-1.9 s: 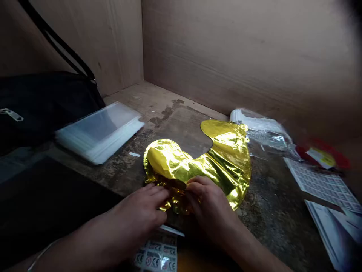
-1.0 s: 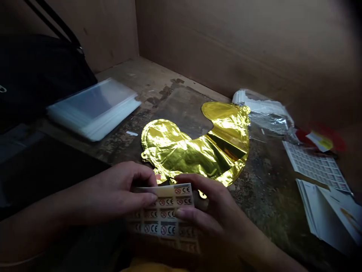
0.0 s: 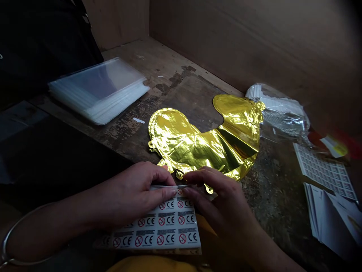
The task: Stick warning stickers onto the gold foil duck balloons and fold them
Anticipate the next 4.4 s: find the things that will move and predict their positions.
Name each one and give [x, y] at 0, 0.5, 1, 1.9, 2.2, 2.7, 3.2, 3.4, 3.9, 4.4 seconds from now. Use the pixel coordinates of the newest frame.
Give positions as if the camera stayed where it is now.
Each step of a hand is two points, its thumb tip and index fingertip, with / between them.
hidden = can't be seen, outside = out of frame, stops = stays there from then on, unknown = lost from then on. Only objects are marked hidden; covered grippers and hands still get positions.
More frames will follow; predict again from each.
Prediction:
sheet of CE warning stickers: [158, 223] [156, 221] [153, 222] [153, 222] [153, 224] [153, 225] [153, 224] [152, 224] [153, 222] [156, 189]
left hand: [180, 191]/[176, 203] [178, 193]/[175, 201] [178, 193]/[173, 201] [177, 190]/[168, 204] [177, 194]/[171, 208] [176, 194]/[170, 207] [175, 195]/[170, 207] [177, 195]/[169, 206] [178, 193]/[171, 205] [160, 178]/[162, 185]
right hand: [188, 191]/[184, 183] [188, 191]/[180, 187] [184, 200]/[177, 188] [186, 193]/[183, 183] [183, 196]/[179, 192] [183, 192]/[179, 186] [183, 194]/[179, 199] [187, 192]/[184, 188] [186, 199]/[181, 196] [192, 158]/[193, 161]

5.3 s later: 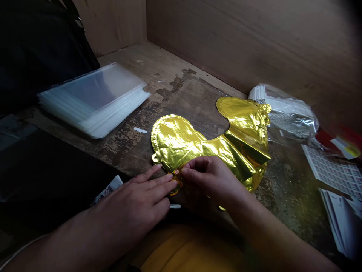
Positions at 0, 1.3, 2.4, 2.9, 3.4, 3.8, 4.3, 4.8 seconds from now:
sheet of CE warning stickers: [112, 190] [159, 213] [170, 220] [178, 227] [191, 240] [195, 246] outside [206, 242]
gold foil duck balloon: [195, 150] [195, 150] [207, 150] [252, 118] [256, 124] stops
left hand: [166, 202]/[166, 209] [150, 200]/[156, 207] [175, 210]/[170, 213] unknown
right hand: [180, 171]/[184, 178] [179, 193]/[172, 181] [197, 185]/[188, 165] [275, 106]/[274, 106] [264, 184]/[243, 180] [220, 220]/[219, 217] [228, 233]/[226, 237] [240, 228]/[240, 231]

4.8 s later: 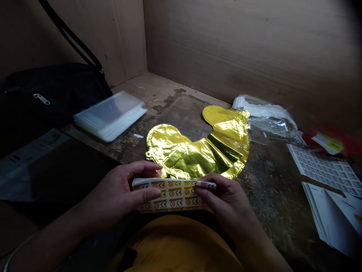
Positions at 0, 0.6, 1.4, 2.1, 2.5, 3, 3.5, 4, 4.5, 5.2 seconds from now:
sheet of CE warning stickers: [171, 196] [175, 203] [175, 196] [183, 215] [181, 223] [178, 221] [170, 207] [124, 175] [126, 174] [126, 173]
small warning sticker: hidden hidden hidden hidden hidden hidden [201, 167] [165, 162] [162, 162] hidden
left hand: [161, 188]/[161, 176] [160, 179]/[154, 196] unknown
right hand: [193, 188]/[197, 194] [200, 190]/[201, 197] [199, 192]/[198, 196] [196, 195]/[196, 202] [198, 196]/[194, 187] [195, 199]/[189, 198] [197, 169]/[198, 171] [168, 160]/[170, 164] [165, 161]/[167, 166] [167, 162]/[173, 162]

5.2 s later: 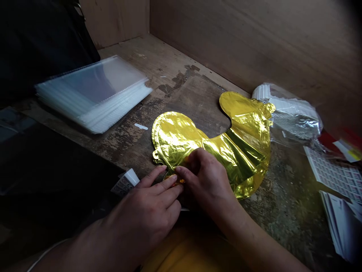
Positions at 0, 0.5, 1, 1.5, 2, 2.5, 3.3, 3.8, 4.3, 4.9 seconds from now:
sheet of CE warning stickers: [126, 183] [96, 188] [97, 186] [172, 215] [174, 214] [128, 171] [179, 234] outside outside outside
gold foil duck balloon: [196, 144] [196, 144] [200, 148] [202, 144] [203, 147] [246, 121] [250, 122] stops
left hand: [179, 207]/[176, 211] [162, 208]/[160, 215] [153, 199]/[158, 206] [179, 202]/[177, 205] [179, 206]/[180, 211] [184, 201]/[173, 201] [178, 221]/[173, 210] [179, 221]/[172, 223] [179, 225]/[167, 221] [182, 226]/[173, 224]
right hand: [181, 166]/[188, 166] [181, 190]/[172, 179] [185, 175]/[191, 183] [193, 156]/[202, 164] [194, 177]/[187, 182] [270, 107]/[268, 109] [193, 216]/[197, 225] [194, 215]/[187, 207] [197, 235]/[182, 216] [188, 229]/[177, 216]

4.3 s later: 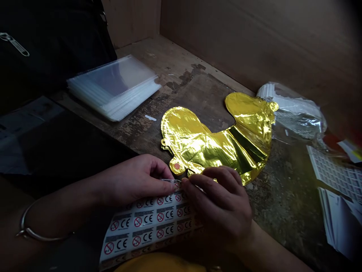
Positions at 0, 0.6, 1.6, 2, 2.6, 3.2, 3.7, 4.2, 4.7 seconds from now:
sheet of CE warning stickers: [152, 222] [149, 222] [152, 218] [150, 218] [169, 178] [174, 191] [175, 191] [176, 190] [179, 189]
small warning sticker: hidden hidden hidden hidden [202, 144] [183, 153] [181, 154] stops
left hand: [180, 191]/[171, 191] [183, 190]/[176, 193] [180, 187]/[174, 188] [181, 186]/[174, 188] [154, 172]/[160, 177] [168, 187]/[164, 191] [169, 188]/[166, 192] [170, 186]/[166, 190] [171, 184]/[169, 189]
right hand: [194, 195]/[183, 184] [188, 193]/[179, 184] [189, 186]/[181, 177] [186, 191]/[178, 182] [200, 151]/[199, 153] [185, 154]/[189, 158] [184, 155]/[187, 160] [183, 156]/[185, 162] [198, 147]/[200, 147]

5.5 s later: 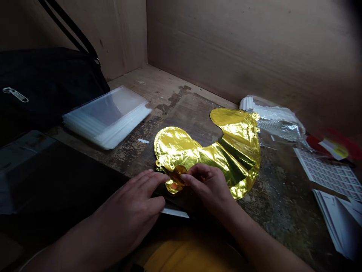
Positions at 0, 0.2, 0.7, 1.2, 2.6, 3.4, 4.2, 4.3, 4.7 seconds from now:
sheet of CE warning stickers: [173, 213] [177, 216] [177, 209] [178, 209] [169, 215] [156, 246] [172, 235] [168, 228] [166, 227]
gold foil duck balloon: [197, 157] [197, 156] [197, 155] [201, 155] [236, 136] stops
small warning sticker: hidden hidden hidden hidden hidden hidden [187, 171] [182, 173] [177, 175]
left hand: [156, 205]/[160, 212] [165, 205]/[166, 212] [172, 204]/[175, 201] [165, 201]/[174, 203] [169, 206]/[166, 204] [175, 213]/[169, 216] [154, 206]/[164, 212] [153, 200]/[165, 206] [156, 197]/[172, 198]
right hand: [183, 174]/[187, 181] [184, 170]/[188, 178] [184, 178]/[187, 178] [195, 179]/[189, 179] [193, 209]/[198, 219] [189, 219]/[178, 211] [192, 171]/[193, 174] [186, 169]/[188, 174] [179, 171]/[182, 178]

